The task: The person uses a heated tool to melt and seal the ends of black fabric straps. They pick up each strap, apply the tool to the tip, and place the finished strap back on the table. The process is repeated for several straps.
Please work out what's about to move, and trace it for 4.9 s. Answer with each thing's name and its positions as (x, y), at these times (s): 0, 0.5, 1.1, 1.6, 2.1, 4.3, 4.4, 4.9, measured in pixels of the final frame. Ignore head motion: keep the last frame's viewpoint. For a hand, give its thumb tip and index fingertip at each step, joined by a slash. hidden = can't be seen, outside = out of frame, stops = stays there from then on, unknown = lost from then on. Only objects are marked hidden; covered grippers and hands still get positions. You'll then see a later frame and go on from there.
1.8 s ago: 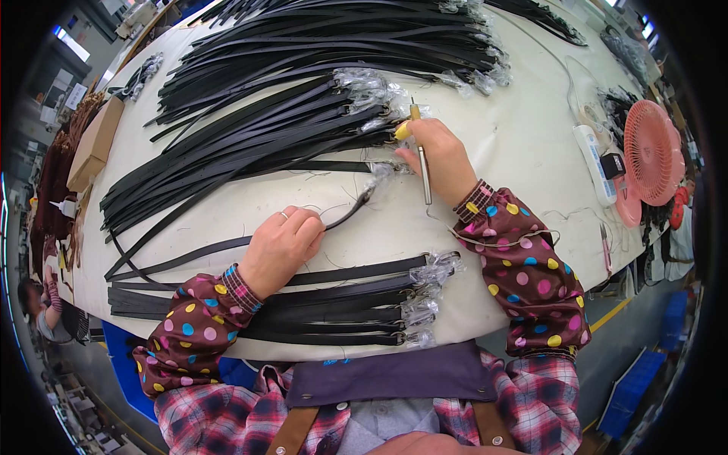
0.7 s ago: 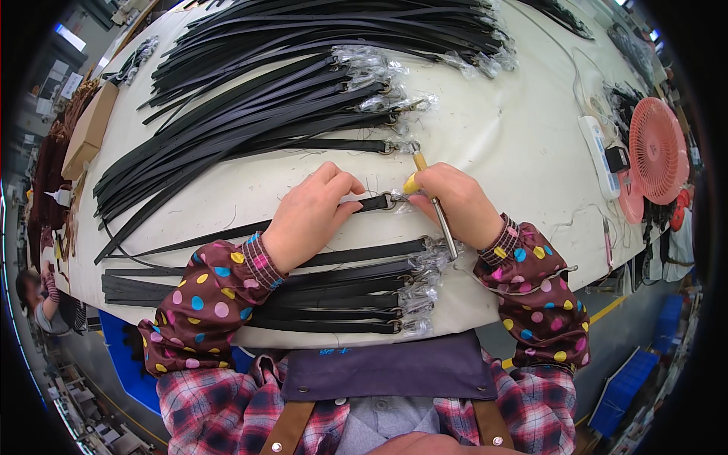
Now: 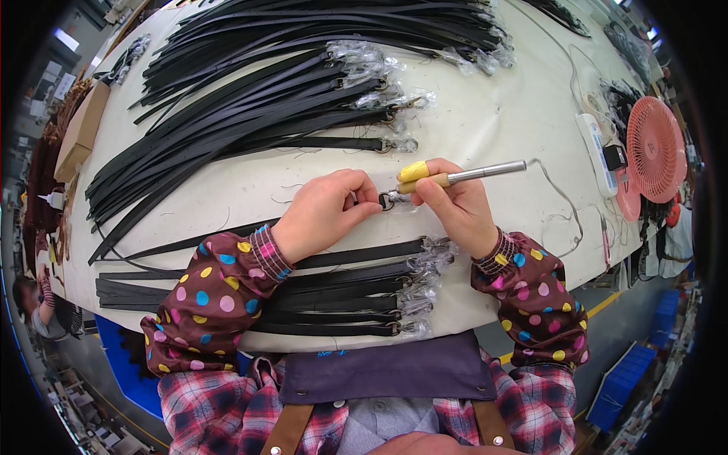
soldering iron with metal handle: (461, 176) (448, 181) (438, 184) (434, 187) (432, 187) (455, 178) (452, 181) (446, 179)
left hand: (372, 209)/(367, 200) (365, 199)/(354, 197) (366, 200)/(355, 194) (366, 198)/(356, 194) (365, 199)/(355, 195) (357, 216)/(348, 200) (360, 222)/(354, 203) (371, 208)/(362, 201)
right hand: (413, 186)/(404, 173) (398, 200)/(407, 191) (385, 206)/(398, 193) (384, 206)/(397, 195) (383, 205)/(397, 194) (399, 191)/(409, 180) (398, 194)/(409, 182) (395, 196)/(406, 187)

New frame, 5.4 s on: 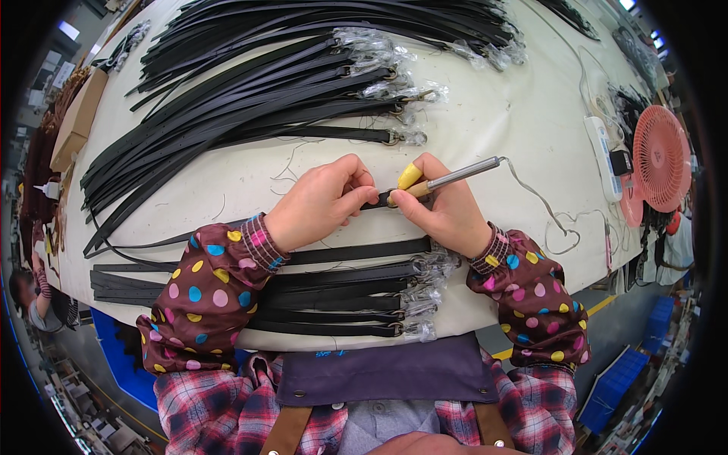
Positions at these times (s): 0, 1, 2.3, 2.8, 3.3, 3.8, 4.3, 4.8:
soldering iron with metal handle: (445, 180) (445, 176) (434, 210) (443, 215) (459, 190) (465, 181) (440, 199) (468, 182)
black strap with metal clasp: (241, 224) (241, 224) (245, 223) (260, 249) (332, 239) stops
black strap with metal clasp: hidden hidden hidden hidden (256, 117) (352, 180) (252, 228) (249, 224)
left hand: (374, 192)/(366, 191) (371, 181)/(363, 183) (372, 206)/(359, 195) (377, 248)/(368, 233) (306, 106)/(306, 97) (334, 187)/(334, 183) (370, 214)/(372, 191) (378, 202)/(372, 191)
right hand: (394, 198)/(407, 187) (393, 190)/(408, 181) (408, 207)/(406, 187) (408, 202)/(410, 189) (427, 174)/(428, 165) (429, 170)/(431, 149) (412, 186)/(408, 161) (416, 186)/(408, 173)

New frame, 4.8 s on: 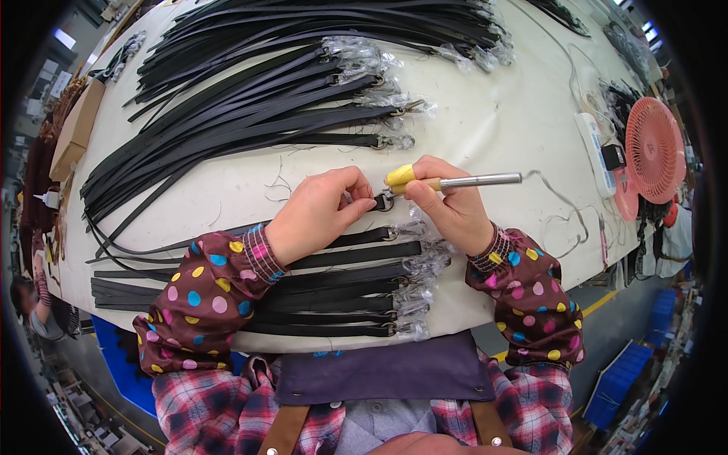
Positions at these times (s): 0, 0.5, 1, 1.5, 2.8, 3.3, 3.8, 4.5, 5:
soldering iron with metal handle: (455, 182) (438, 184) (435, 186) (433, 187) (431, 186) (433, 199) (436, 217) (442, 196) (436, 204)
right hand: (404, 188)/(396, 176) (384, 200)/(399, 190) (384, 204)/(399, 191) (384, 204)/(399, 191) (381, 197)/(398, 186) (399, 188)/(397, 174) (408, 207)/(408, 199) (390, 207)/(399, 198) (386, 215)/(402, 204)

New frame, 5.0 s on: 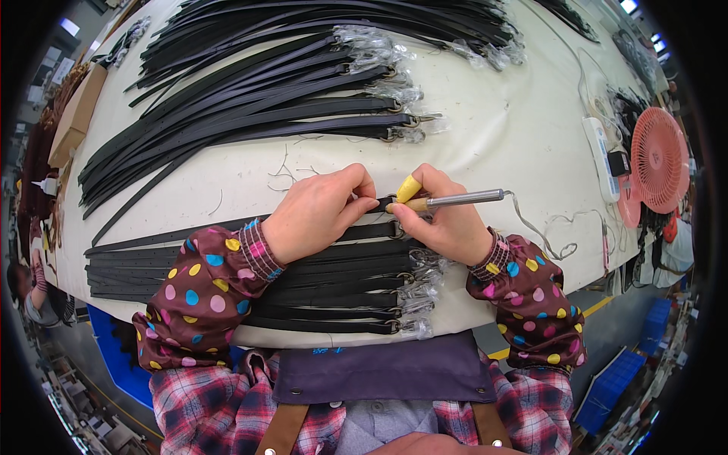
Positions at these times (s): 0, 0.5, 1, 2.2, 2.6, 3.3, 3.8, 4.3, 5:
black strap with metal clasp: (243, 223) (242, 222) (242, 223) (238, 223) (238, 223) (234, 222) (226, 223) (222, 236) (255, 230)
right hand: (393, 210)/(410, 199) (394, 211)/(409, 198) (398, 205)/(412, 194) (393, 203)/(409, 192) (400, 203)/(408, 190) (415, 190)/(418, 176) (412, 196)/(414, 180) (413, 206)/(412, 192) (423, 193)/(424, 186)

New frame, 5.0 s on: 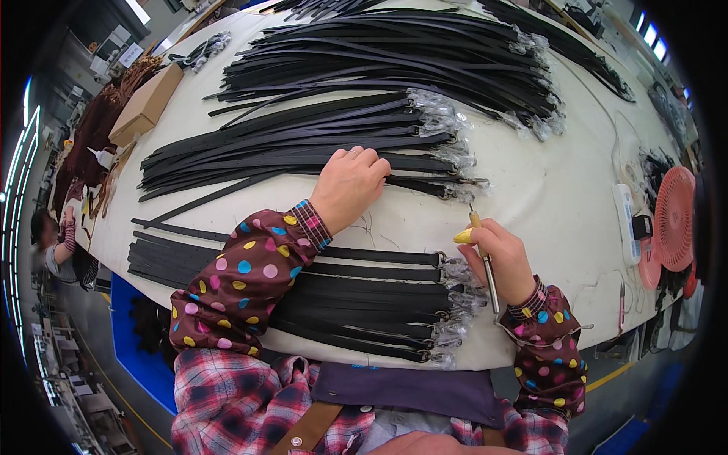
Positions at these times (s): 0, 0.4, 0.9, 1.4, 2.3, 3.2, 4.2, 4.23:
soldering iron with metal handle: (485, 259) (503, 238) (491, 243) (481, 242) (476, 247) (505, 240) (481, 233) (481, 233)
black strap with metal clasp: (313, 171) (282, 187) (300, 207) (299, 228) (312, 237) (322, 230) (313, 229) (313, 229)
left hand: (379, 181)/(381, 174) (346, 206)/(344, 200) (377, 223)/(383, 214) (393, 230)/(396, 223) (415, 241)/(422, 226) (428, 237)/(424, 229) (423, 229)/(415, 224) (423, 229)/(415, 224)
right hand: (465, 246)/(467, 240) (483, 223)/(490, 212) (470, 231)/(475, 216) (460, 234)/(465, 214) (458, 235)/(459, 224) (466, 232)/(463, 212) (444, 236)/(453, 227) (444, 236)/(453, 227)

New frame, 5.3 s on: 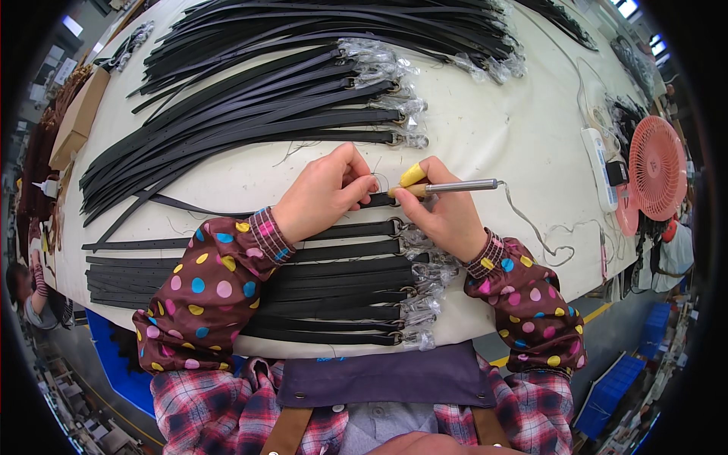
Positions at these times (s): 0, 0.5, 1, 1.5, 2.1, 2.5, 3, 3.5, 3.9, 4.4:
soldering iron with metal handle: (441, 188) (445, 189) (435, 208) (441, 206) (467, 198) (451, 201) stops
left hand: (374, 182)/(362, 181) (377, 182)/(361, 176) (370, 196)/(359, 184) (366, 220)/(361, 200) (380, 211)/(376, 196) (377, 202)/(366, 197) (378, 201)/(367, 195) (378, 199)/(367, 194) (377, 191)/(366, 189) (376, 190)/(366, 189)
right hand: (395, 195)/(407, 183) (400, 191)/(406, 180) (410, 202)/(410, 185) (421, 196)/(417, 182) (417, 199)/(418, 183) (403, 209)/(416, 198) (400, 209)/(414, 200) (401, 209)/(414, 199) (400, 205)/(415, 193) (399, 205)/(415, 192)

